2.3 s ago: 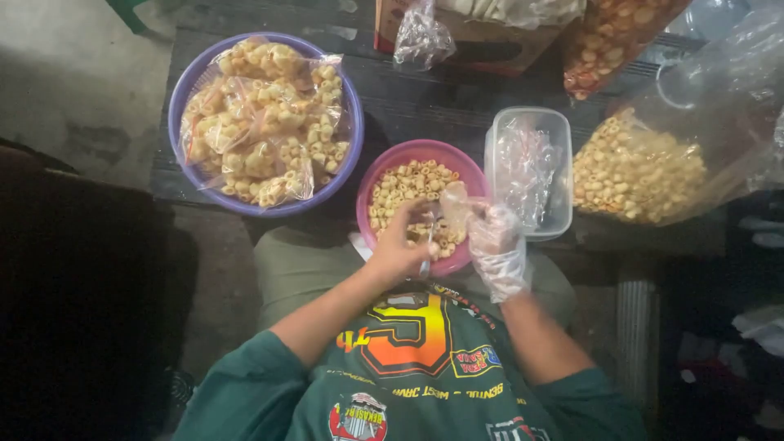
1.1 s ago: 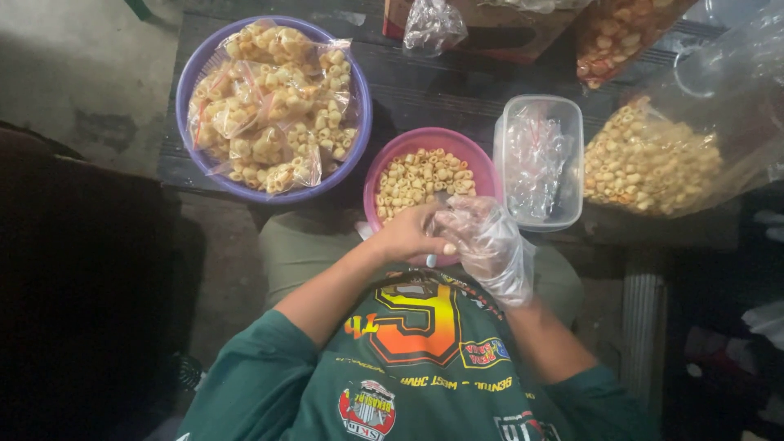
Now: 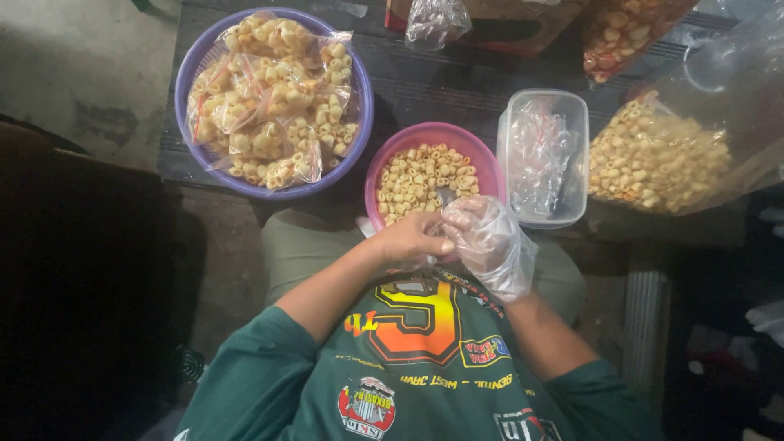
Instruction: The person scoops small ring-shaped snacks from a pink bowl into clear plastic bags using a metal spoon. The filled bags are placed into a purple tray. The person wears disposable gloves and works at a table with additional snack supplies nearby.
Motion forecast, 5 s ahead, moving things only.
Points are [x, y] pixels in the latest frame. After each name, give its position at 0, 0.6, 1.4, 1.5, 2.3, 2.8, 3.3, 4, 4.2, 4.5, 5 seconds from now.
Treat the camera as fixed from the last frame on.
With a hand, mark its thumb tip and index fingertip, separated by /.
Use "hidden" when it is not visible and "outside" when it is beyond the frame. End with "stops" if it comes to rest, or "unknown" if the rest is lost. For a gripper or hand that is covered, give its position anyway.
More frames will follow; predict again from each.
left hand: [460, 250]/[466, 233] [455, 247]/[452, 197] [459, 248]/[450, 202] [456, 245]/[450, 204] [466, 269]/[465, 215] [452, 250]/[452, 209] [452, 254]/[450, 211] [450, 264]/[457, 216] [453, 265]/[457, 215] [455, 249]/[449, 192] [449, 234]/[447, 222]
right hand: [458, 218]/[466, 209] [454, 223]/[460, 217] [457, 219]/[457, 208] [454, 218]/[454, 205] [455, 204]/[459, 196] [442, 237]/[442, 232] [443, 241]/[442, 234] [441, 244]/[440, 242] [445, 244]/[444, 243] [448, 237]/[448, 235] [456, 233]/[452, 232]

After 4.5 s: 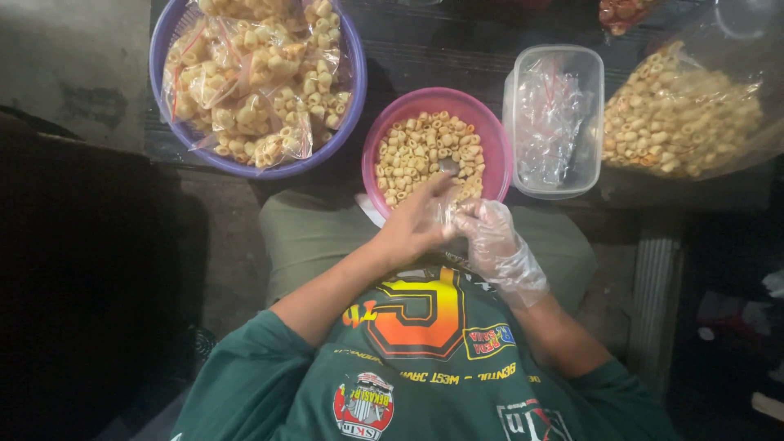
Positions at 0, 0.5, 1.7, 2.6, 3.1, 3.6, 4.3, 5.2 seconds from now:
small clear plastic bag: [440, 214] [444, 218] [447, 215] [446, 212] [439, 231] [441, 235] [435, 224] [405, 193]
metal spoon: [448, 169] [448, 169] [448, 169] [448, 169] [448, 169] [448, 169] [448, 169] [466, 185]
left hand: [456, 234]/[449, 173] [449, 217]/[447, 205] [436, 216]/[434, 218] [417, 218]/[415, 210] [437, 238]/[449, 208] [451, 237]/[451, 215] [439, 230]/[440, 204] [425, 212]/[403, 170]
right hand: [449, 220]/[449, 218] [458, 214]/[453, 214] [415, 213]/[416, 206] [474, 205]/[477, 200] [444, 234]/[439, 229] [438, 260]/[436, 245] [429, 265]/[424, 232] [462, 203]/[466, 195]

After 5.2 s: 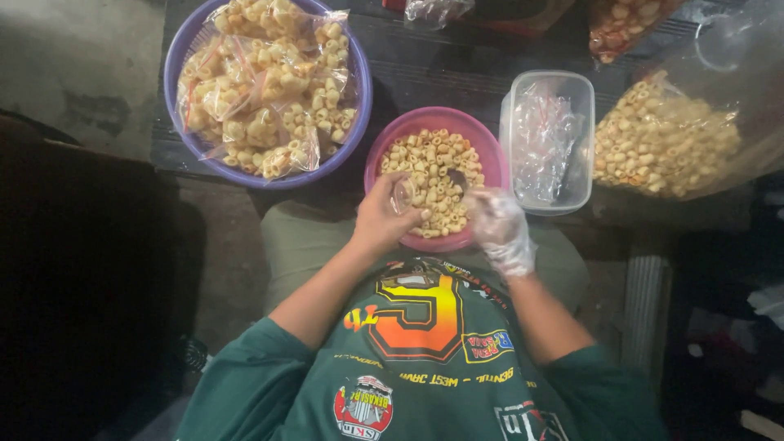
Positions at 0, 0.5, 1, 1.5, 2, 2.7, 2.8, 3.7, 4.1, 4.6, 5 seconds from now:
small clear plastic bag: [408, 196] [407, 197] [420, 197] [428, 199] [411, 189] [408, 193] [408, 192] [433, 207] [429, 203] [398, 182] [397, 183]
metal spoon: [467, 190] [483, 205] [489, 200] [446, 215] [477, 197] [480, 209] [481, 207] [447, 218] [444, 219] [434, 224] [465, 193]
left hand: [428, 215]/[407, 174] [425, 211]/[406, 176] [420, 212]/[420, 181] [429, 215]/[428, 186] [430, 210]/[410, 166] [424, 208]/[408, 173] [425, 208]/[407, 175] [429, 221]/[435, 195] [435, 223]/[431, 190] [417, 192]/[396, 161] [416, 196]/[398, 165]
right hand: [463, 208]/[466, 201] [513, 200]/[502, 199] [543, 190]/[527, 201] [470, 238]/[469, 228] [485, 210]/[485, 206] [510, 204]/[499, 203] [516, 202]/[503, 202] [447, 237]/[447, 225] [462, 240]/[463, 224] [449, 233]/[452, 222] [483, 203]/[491, 197]

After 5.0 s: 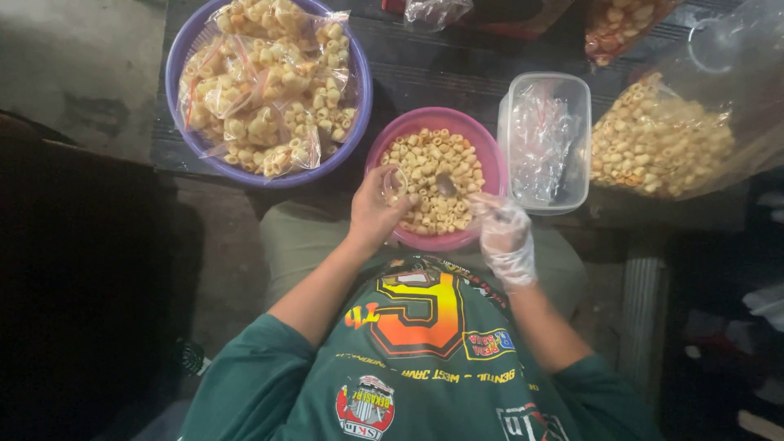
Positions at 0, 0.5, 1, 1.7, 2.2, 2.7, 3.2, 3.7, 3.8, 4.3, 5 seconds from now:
small clear plastic bag: [394, 185] [398, 189] [400, 191] [401, 191] [401, 191] [415, 200] [420, 207] [398, 190] [398, 188] [400, 189] [427, 215]
metal spoon: [462, 195] [461, 205] [469, 212] [456, 215] [469, 210] [481, 207] [456, 216] [447, 210] [446, 211] [469, 215] [472, 216]
left hand: [414, 198]/[395, 167] [417, 202]/[401, 171] [420, 206]/[403, 176] [420, 206]/[402, 177] [418, 207]/[403, 177] [422, 211]/[413, 186] [424, 217]/[419, 191] [414, 202]/[396, 171] [415, 202]/[397, 172] [417, 205]/[399, 172] [422, 223]/[423, 195]
right hand: [480, 205]/[487, 199] [470, 211]/[476, 204] [489, 204]/[489, 205] [468, 218]/[468, 212] [495, 205]/[491, 203] [515, 201]/[522, 206] [495, 244]/[493, 225] [455, 220]/[460, 213] [455, 221]/[458, 214] [493, 207]/[488, 206] [497, 206]/[492, 215]

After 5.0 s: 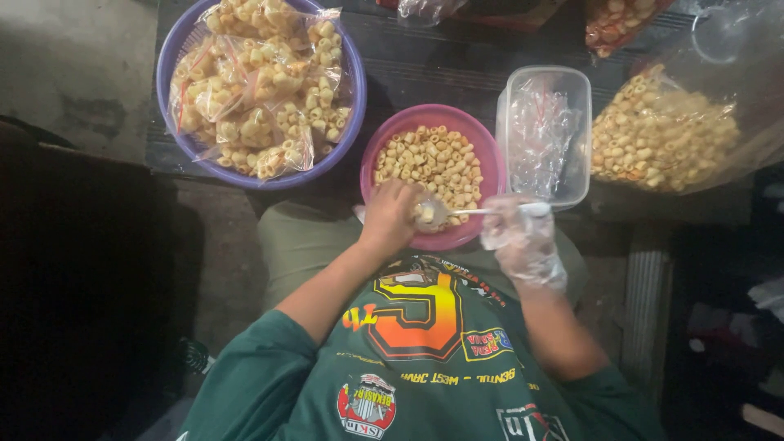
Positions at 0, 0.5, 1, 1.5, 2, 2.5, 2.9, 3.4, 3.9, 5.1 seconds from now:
small clear plastic bag: [425, 212] [424, 208] [392, 182] [393, 187] [395, 189] [395, 189] [397, 191] [393, 191] [394, 193] [412, 201]
metal spoon: [469, 212] [438, 221] [430, 220] [467, 188] [442, 219] [457, 210] [454, 227] [448, 201] [451, 197] [479, 202]
left hand: [421, 220]/[421, 192] [430, 221]/[423, 190] [410, 192]/[391, 165] [409, 198]/[392, 169] [412, 200]/[394, 170] [413, 199]/[395, 171] [413, 200]/[396, 173] [411, 200]/[393, 172] [410, 202]/[393, 172] [415, 214]/[410, 183]
right hand: [495, 201]/[490, 211] [453, 231]/[461, 223] [442, 224]/[445, 219] [486, 201]/[485, 196] [453, 215]/[453, 215] [484, 207]/[481, 204] [480, 214]/[490, 224] [471, 194]/[473, 193] [474, 194]/[485, 198] [520, 198]/[518, 205]

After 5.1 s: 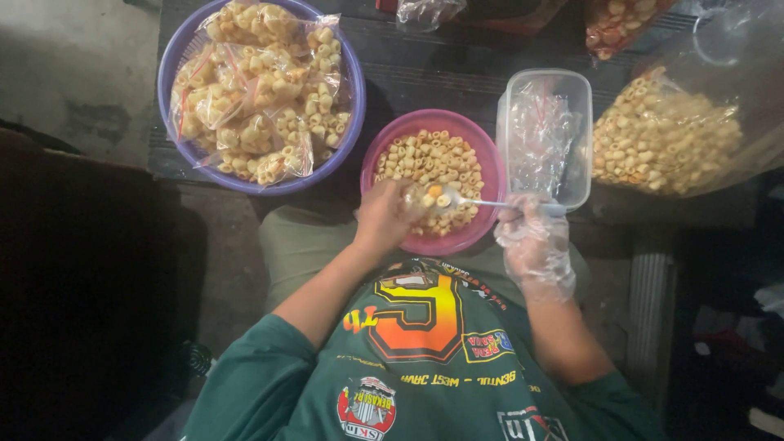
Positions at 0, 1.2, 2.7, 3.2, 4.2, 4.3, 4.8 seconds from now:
small clear plastic bag: [413, 201] [384, 191] [392, 195] [401, 196] [421, 204] [419, 202] [400, 196]
metal spoon: [480, 202] [444, 205] [473, 209] [485, 210] [477, 216] [483, 209] [457, 215]
left hand: [417, 215]/[411, 184] [407, 199]/[389, 174] [409, 204]/[400, 181] [418, 209]/[407, 180] [430, 221]/[424, 188] [432, 220]/[420, 186] [416, 201]/[402, 177]
right hand: [521, 198]/[519, 205] [450, 204]/[455, 201] [504, 199]/[493, 200] [516, 201]/[504, 204] [493, 225]/[507, 222] [508, 215]/[524, 217] [477, 208]/[478, 214]

